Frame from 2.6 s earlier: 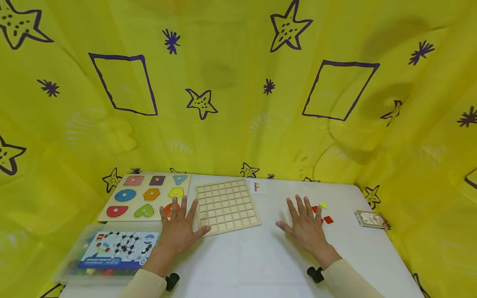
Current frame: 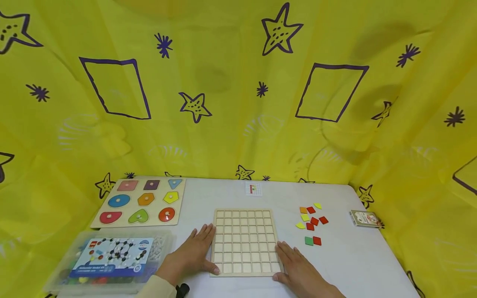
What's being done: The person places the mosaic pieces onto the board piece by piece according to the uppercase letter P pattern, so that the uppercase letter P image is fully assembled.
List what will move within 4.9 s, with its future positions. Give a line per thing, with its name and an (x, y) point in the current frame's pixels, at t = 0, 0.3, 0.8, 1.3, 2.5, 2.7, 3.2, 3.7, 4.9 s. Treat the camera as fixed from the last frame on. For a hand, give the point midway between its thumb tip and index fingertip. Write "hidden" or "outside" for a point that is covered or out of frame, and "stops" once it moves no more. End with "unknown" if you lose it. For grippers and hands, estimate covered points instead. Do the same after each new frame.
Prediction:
yellow mosaic tile: (300, 225) (300, 225) (300, 225) (300, 225) (300, 225) (298, 225) (294, 226) (292, 226) (288, 214)
right hand: (278, 265) (278, 264) (282, 266) (282, 266) (304, 227) (301, 227) (300, 227) (298, 229) (294, 215)

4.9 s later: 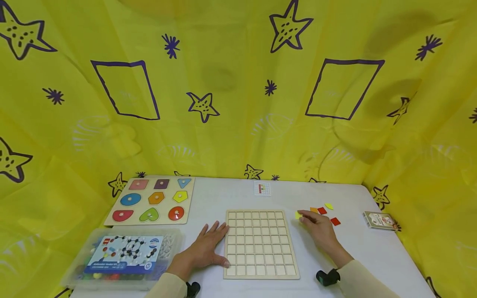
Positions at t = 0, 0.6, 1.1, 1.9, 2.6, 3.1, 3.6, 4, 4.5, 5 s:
yellow mosaic tile: (298, 215) (280, 210) (269, 211) (266, 215) (275, 212) (267, 219) (265, 222) stops
right hand: (304, 216) (285, 209) (274, 211) (271, 216) (279, 213) (272, 219) (270, 222) stops

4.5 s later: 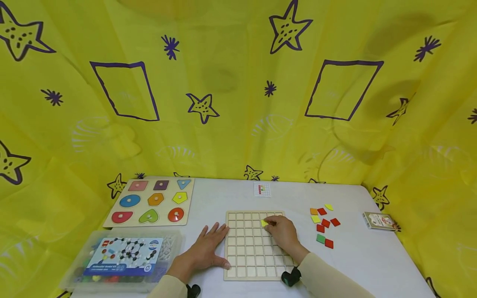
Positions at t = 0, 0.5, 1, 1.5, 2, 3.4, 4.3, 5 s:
orange mosaic tile: (314, 212) (314, 212) (314, 212) (314, 212) hidden (299, 216) (296, 218) (296, 221)
right hand: (269, 225) (269, 224) (269, 223) (278, 217) (311, 206) (303, 214) (300, 219) (300, 222)

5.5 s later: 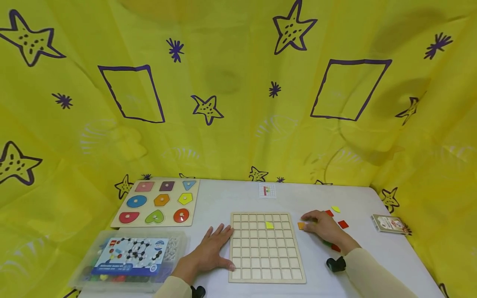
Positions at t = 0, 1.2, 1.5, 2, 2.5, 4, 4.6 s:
orange mosaic tile: (302, 225) (290, 212) (281, 212) (269, 214) (264, 220) (261, 225) (261, 225)
right hand: (305, 225) (295, 213) (287, 212) (275, 216) (269, 222) (266, 226) (265, 226)

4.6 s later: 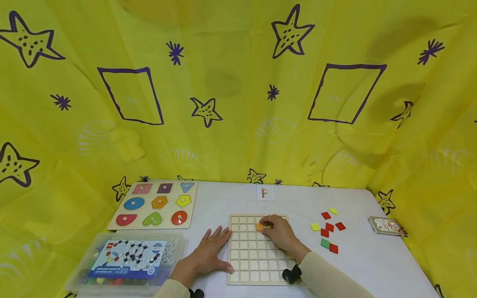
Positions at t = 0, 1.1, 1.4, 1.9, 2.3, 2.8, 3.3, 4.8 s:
right hand: (264, 228) (272, 216) (279, 214) (301, 213) (322, 217) (336, 225) (340, 233) (337, 245)

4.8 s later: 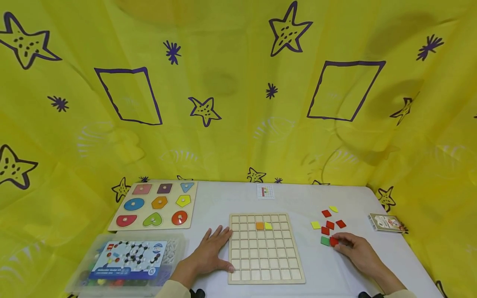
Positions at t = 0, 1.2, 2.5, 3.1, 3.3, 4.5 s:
red mosaic tile: (334, 242) (301, 215) (260, 215) (256, 217) (256, 219) (253, 223)
right hand: (338, 243) (307, 216) (265, 216) (260, 219) (259, 219) (257, 225)

